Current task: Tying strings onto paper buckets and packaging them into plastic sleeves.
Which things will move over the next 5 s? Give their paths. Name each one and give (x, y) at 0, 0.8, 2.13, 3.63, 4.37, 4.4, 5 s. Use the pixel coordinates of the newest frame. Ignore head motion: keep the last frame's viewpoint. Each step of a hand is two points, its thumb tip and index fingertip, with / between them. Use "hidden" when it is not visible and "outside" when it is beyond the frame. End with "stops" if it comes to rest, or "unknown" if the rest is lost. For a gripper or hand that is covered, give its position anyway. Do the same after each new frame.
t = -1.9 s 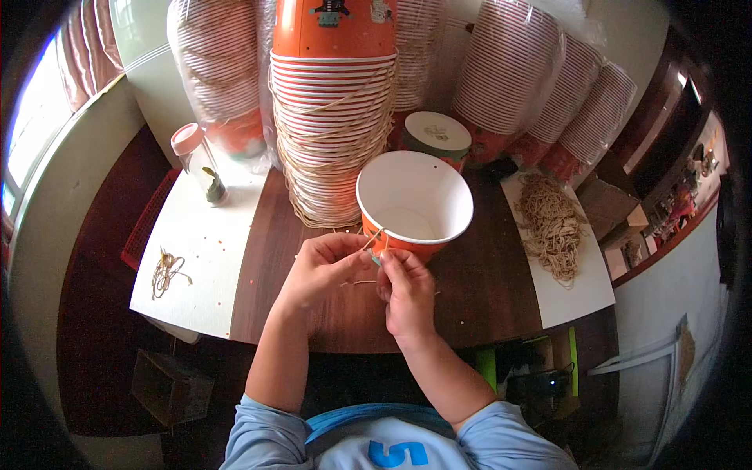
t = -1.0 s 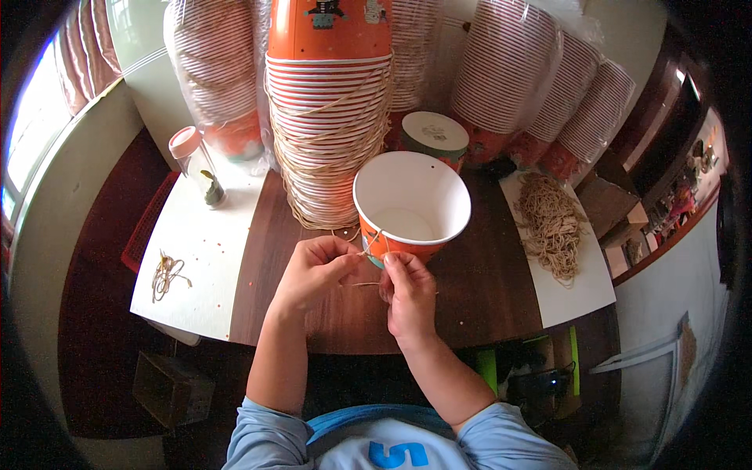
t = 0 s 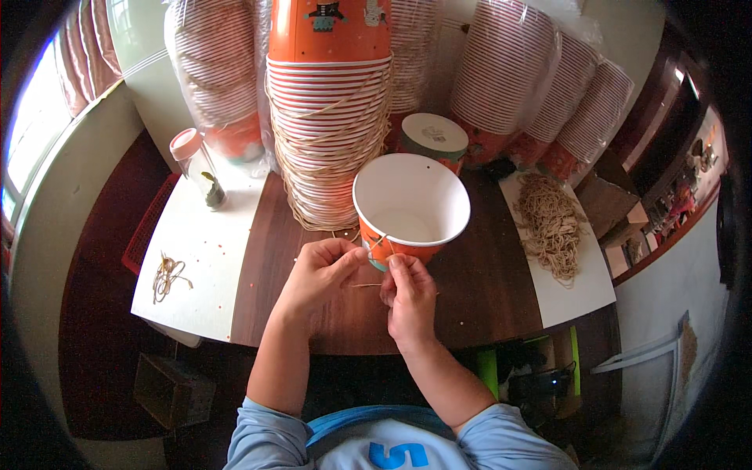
orange paper bucket: (410, 211) (413, 211) (418, 219) (442, 236) stops
tan twine string: (376, 250) (382, 259) (390, 283) (388, 238) (395, 235) stops
left hand: (363, 251)/(364, 259) (366, 266)/(366, 273) (328, 316)/(331, 315) (381, 239)/(385, 244) (385, 234)/(394, 244) stops
right hand: (396, 256)/(389, 263) (404, 256)/(400, 261) (456, 251)/(457, 246) (450, 210)/(453, 177) (396, 248)/(391, 231) (397, 245)/(392, 229) (409, 238)/(396, 231)

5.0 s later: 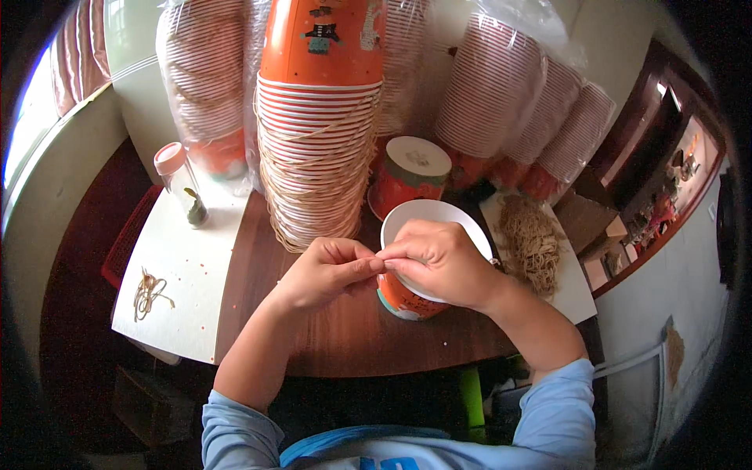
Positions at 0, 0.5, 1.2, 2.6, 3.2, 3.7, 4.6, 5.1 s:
orange paper bucket: (430, 258) (435, 258) (424, 259) (433, 266) (434, 268) (432, 268) (418, 267) (379, 249)
tan twine string: (381, 260) (382, 259) (381, 232) (399, 289) (377, 277) (387, 276) (375, 307) (366, 299)
left hand: (375, 260)/(380, 269) (372, 260)/(377, 261) (359, 244)/(364, 231) (360, 286)/(363, 288) (373, 265)/(380, 263) (377, 270)/(381, 272) (365, 315)/(362, 307) (359, 309)/(353, 304)
right hand: (395, 263)/(383, 256) (393, 259)/(394, 253) (400, 229)/(401, 231) (419, 324)/(411, 294) (392, 284)/(379, 276) (403, 247)/(405, 236) (392, 331)/(397, 328) (381, 312)/(377, 304)

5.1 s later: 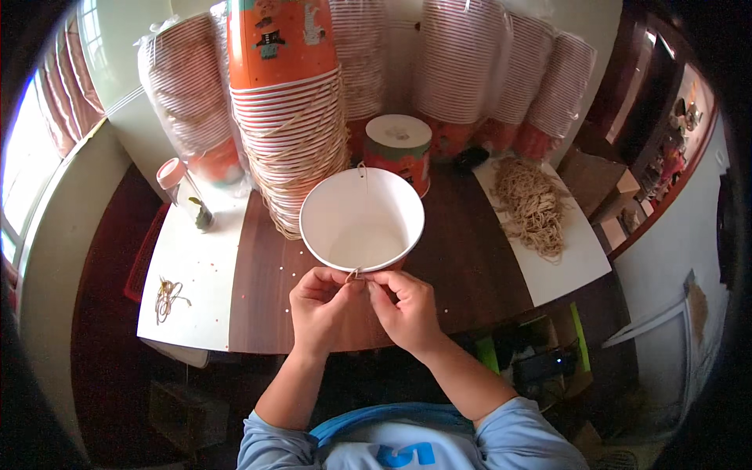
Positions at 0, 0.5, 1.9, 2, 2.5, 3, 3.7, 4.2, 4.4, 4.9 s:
orange paper bucket: (362, 223) (347, 226) stops

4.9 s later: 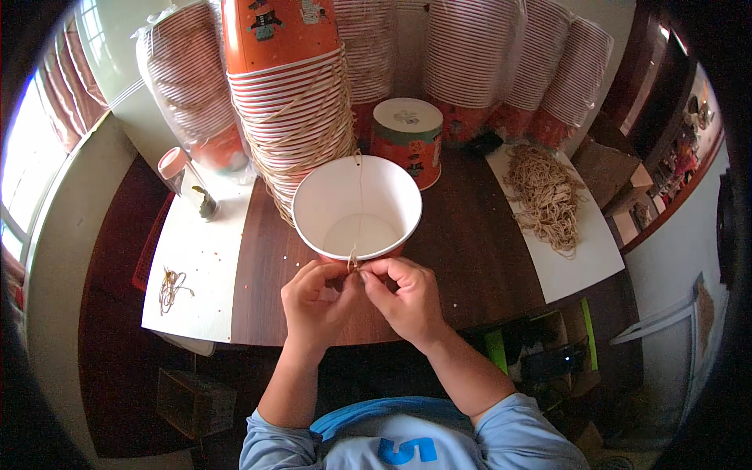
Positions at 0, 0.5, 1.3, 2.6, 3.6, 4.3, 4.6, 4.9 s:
left hand: (350, 276)/(349, 270) (346, 271)/(347, 269) (350, 272)/(345, 266) (334, 286)/(333, 276) (338, 284)/(339, 273) (343, 278)/(345, 270) stops
right hand: (364, 274)/(364, 269) (369, 272)/(368, 268) (359, 281)/(354, 273) (350, 272)/(343, 277) (360, 270)/(352, 273) (361, 275)/(355, 274) stops

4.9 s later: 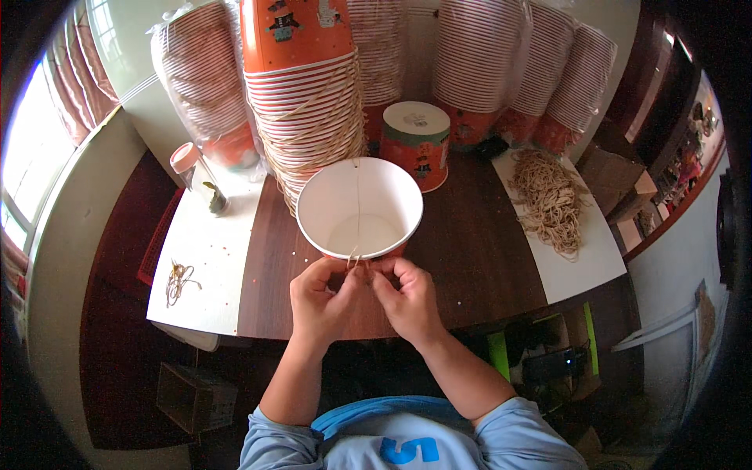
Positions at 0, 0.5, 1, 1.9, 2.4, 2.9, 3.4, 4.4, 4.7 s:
orange paper bucket: (360, 214) (361, 213) (361, 213) (360, 213) (358, 215) (354, 218) (364, 216) (331, 113) outside
tan twine string: (356, 257) (353, 258) (353, 259) (354, 254) (344, 263) (332, 257) (315, 243) (353, 247) (369, 120)
left hand: (356, 269)/(355, 266) (348, 269)/(351, 267) (341, 270)/(348, 268) (346, 271)/(350, 271) (333, 273)/(331, 274) (328, 276)/(326, 277) (296, 272)/(297, 276) (286, 252)/(263, 176) (158, 47)/(170, 27)
right hand: (371, 274)/(367, 272) (368, 271)/(363, 271) (363, 271)/(357, 270) (369, 266)/(365, 266) (371, 276)/(374, 267) (349, 284)/(348, 268) (369, 265)/(363, 257) (482, 183)/(460, 117) outside

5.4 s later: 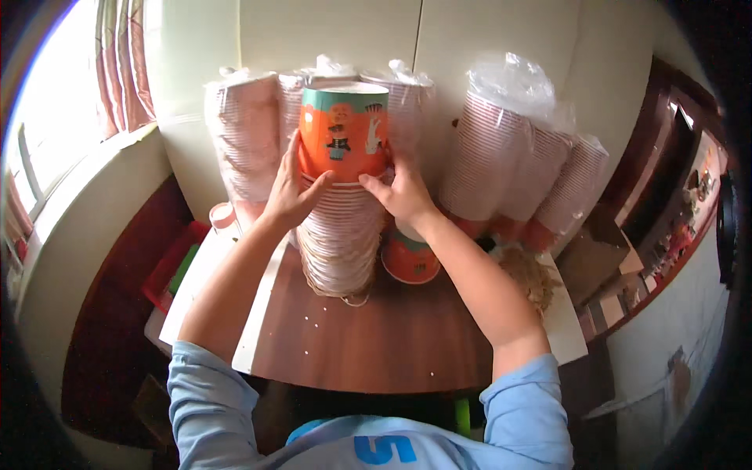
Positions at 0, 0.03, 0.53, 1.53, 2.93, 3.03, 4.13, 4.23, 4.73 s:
orange paper bucket: (410, 253) (410, 253) (421, 258) (386, 341) (390, 330) stops
tan twine string: hidden hidden hidden hidden (544, 266) (555, 251) (456, 312) (450, 314) (431, 351)
left hand: (327, 172)/(296, 133) (324, 180)/(294, 140) (349, 353)/(348, 341) (351, 318)/(347, 296) (314, 340)/(312, 327) (313, 340)/(312, 327) (452, 327)/(457, 326) (449, 327)/(454, 329) (422, 353)/(423, 354)
right hand: (363, 172)/(382, 137) (365, 182)/(382, 146) (455, 270)/(462, 265) (425, 322)/(420, 299) (555, 226)/(554, 233) (566, 204)/(567, 214) (468, 299)/(459, 300) (464, 304)/(455, 305) (427, 361)/(417, 325)

